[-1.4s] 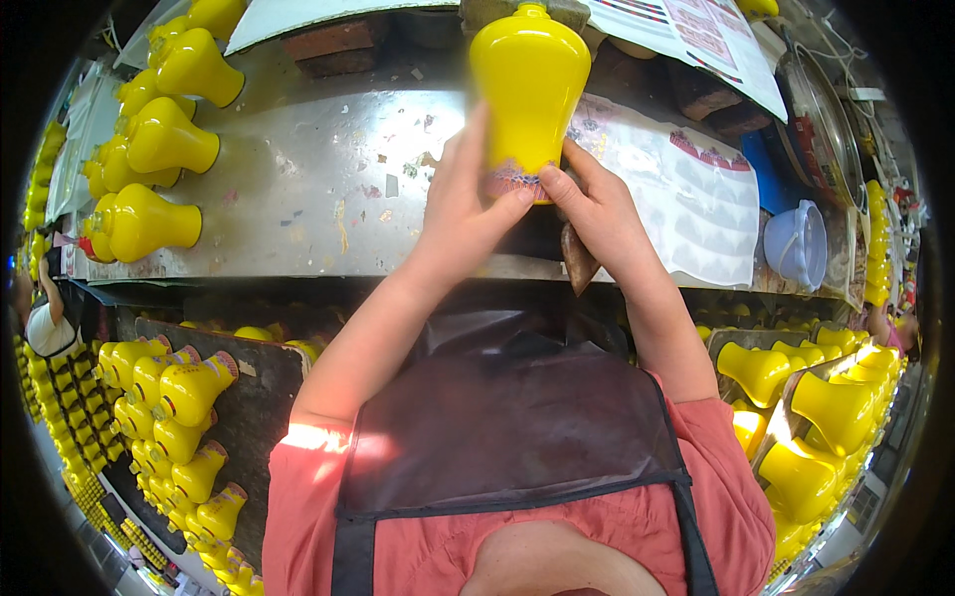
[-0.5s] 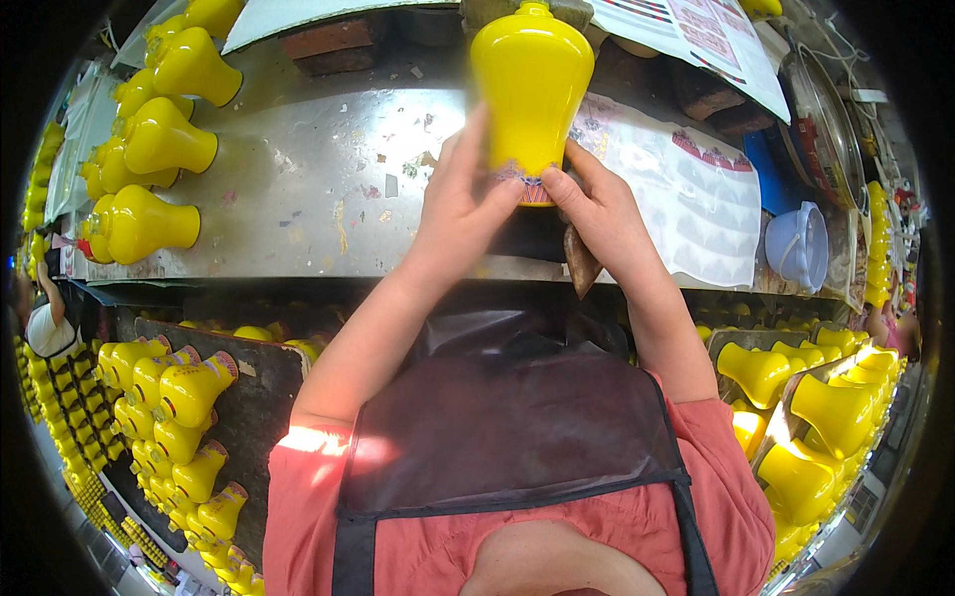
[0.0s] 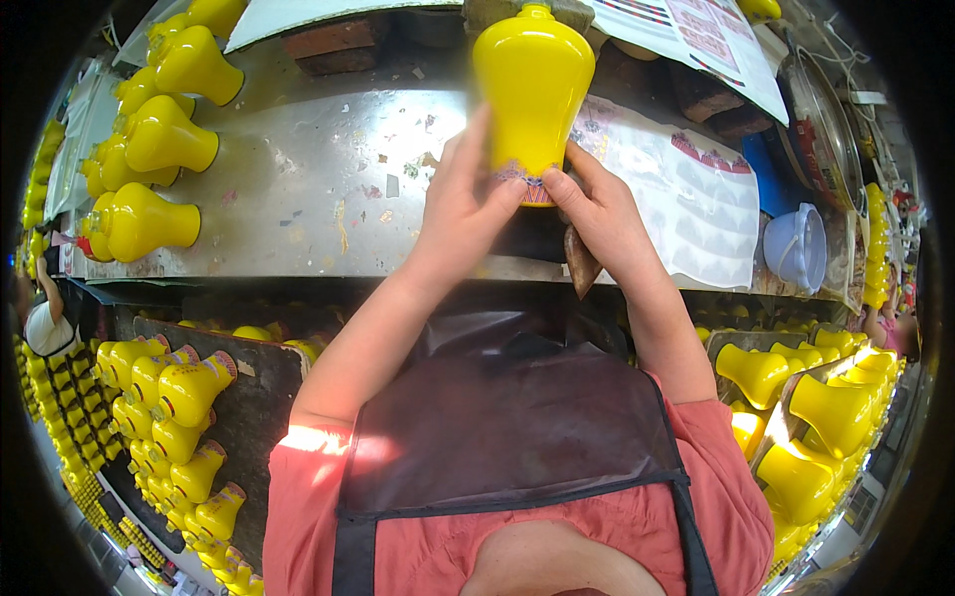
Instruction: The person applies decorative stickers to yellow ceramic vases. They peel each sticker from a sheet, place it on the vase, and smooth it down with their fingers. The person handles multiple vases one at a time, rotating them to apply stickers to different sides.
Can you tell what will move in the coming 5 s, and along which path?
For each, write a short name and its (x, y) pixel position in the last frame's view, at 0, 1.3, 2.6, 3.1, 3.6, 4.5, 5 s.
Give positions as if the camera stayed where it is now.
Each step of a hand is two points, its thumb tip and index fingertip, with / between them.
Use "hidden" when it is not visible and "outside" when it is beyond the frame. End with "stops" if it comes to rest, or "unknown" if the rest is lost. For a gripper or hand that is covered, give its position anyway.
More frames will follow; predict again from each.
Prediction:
flat brown scraper: (580, 261) hidden (576, 140) (557, 219) (566, 244) (543, 168) (553, 170)
left hand: (513, 184)/(483, 106) (532, 206)/(485, 114) (529, 191)/(482, 107) (522, 188)/(529, 115) (513, 179)/(480, 104) (526, 192)/(480, 100) (535, 203)/(496, 101)
right hand: (549, 172)/(550, 138) (555, 167)/(524, 132) (573, 162)/(574, 126) (571, 200)/(573, 180) (541, 174)/(548, 142) (557, 171)/(549, 142) (573, 181)/(568, 148)

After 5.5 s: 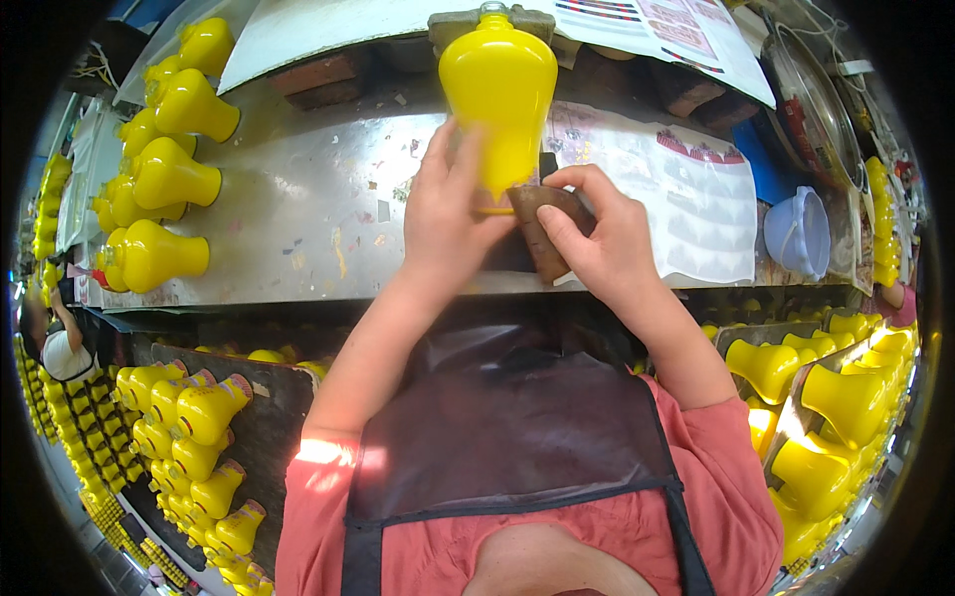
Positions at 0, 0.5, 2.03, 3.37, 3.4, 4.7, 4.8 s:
flat brown scraper: (543, 226) (547, 220) (528, 143) (505, 213) (512, 205) (546, 166) (517, 238)
left hand: (510, 207)/(474, 121) (500, 202)/(475, 122) (510, 204)/(457, 113) (463, 175)/(463, 139) (467, 174)/(462, 136) (486, 187)/(464, 132) (500, 191)/(458, 127)
right hand: (547, 213)/(553, 187) (552, 193)/(553, 178) (545, 154)/(534, 115) (527, 193)/(529, 164) (525, 205)/(527, 174) (541, 188)/(563, 170) (521, 250)/(535, 240)

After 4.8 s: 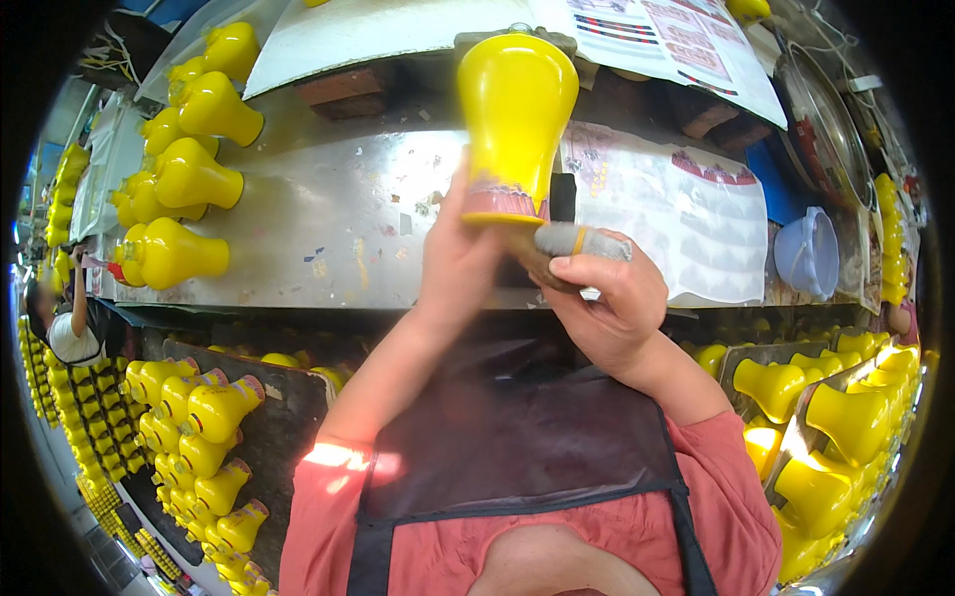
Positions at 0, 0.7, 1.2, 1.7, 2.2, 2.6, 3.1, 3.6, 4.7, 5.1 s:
yellow ceramic vase: (515, 122) (524, 128) (518, 128) (516, 135) (511, 144) (514, 147) (510, 140) (524, 131) stops
flat brown scraper: (537, 256) (571, 213) (589, 189) (705, 149) (744, 105) (743, 100) (759, 168) (771, 155) (597, 222) (588, 177)
rectangular calligraphy sticker: hidden hidden hidden (735, 46) (735, 46) (730, 49) (769, 85) (722, 78) (530, 92) (526, 102)
left hand: (521, 210)/(482, 145) (512, 224)/(493, 161) (523, 173)/(460, 109) (516, 160)/(446, 98) (514, 186)/(465, 119) (513, 192)/(460, 118) (511, 181)/(477, 111) (527, 162)/(477, 91) (518, 133)/(457, 80) (545, 174)/(460, 100)
right hand: (539, 268)/(554, 259) (532, 260)/(503, 242) (571, 188)/(582, 157) (711, 97)/(703, 96) (737, 66)/(734, 51) (740, 66)/(733, 65) (750, 128)/(753, 97) (736, 83)/(717, 87) (563, 178)/(547, 129) (542, 112)/(518, 61)

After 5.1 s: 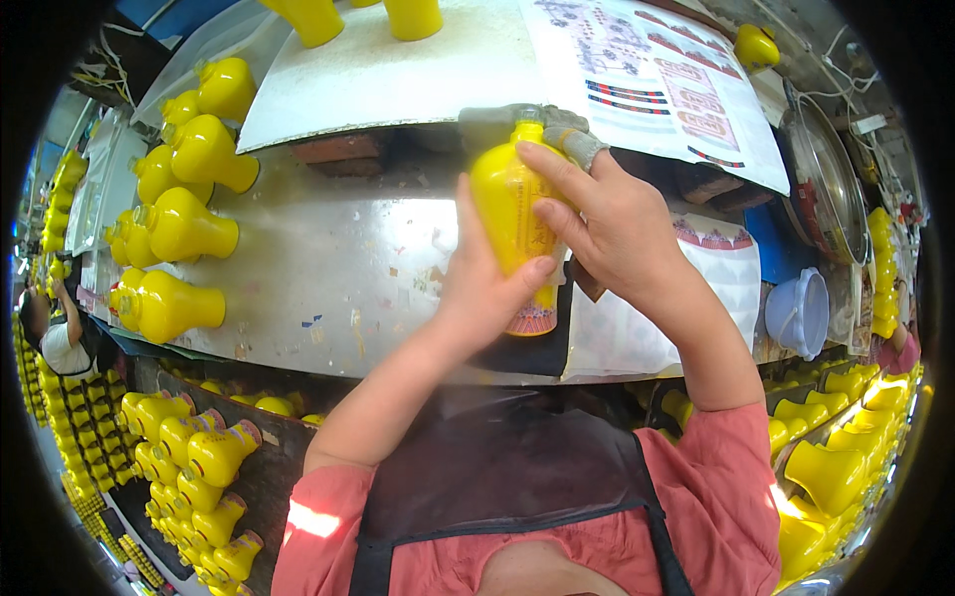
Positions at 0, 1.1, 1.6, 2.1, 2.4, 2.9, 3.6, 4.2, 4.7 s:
flat brown scraper: (588, 277) (588, 330) (572, 326) (571, 325) (571, 324) (576, 293) (577, 285) (594, 282) (584, 179)
left hand: (544, 262)/(461, 175) (493, 254)/(463, 188) (513, 257)/(467, 181) (511, 258)/(465, 182) (512, 259)/(466, 181) (531, 267)/(465, 170) (535, 268)/(471, 172) (537, 271)/(471, 172) (518, 255)/(466, 167)
right hand: (546, 204)/(526, 146) (560, 269)/(584, 182) (544, 252)/(579, 179) (542, 254)/(578, 180) (546, 255)/(580, 181) (543, 219)/(573, 152) (553, 204)/(569, 147) (560, 215)/(551, 162) (602, 186)/(585, 166)

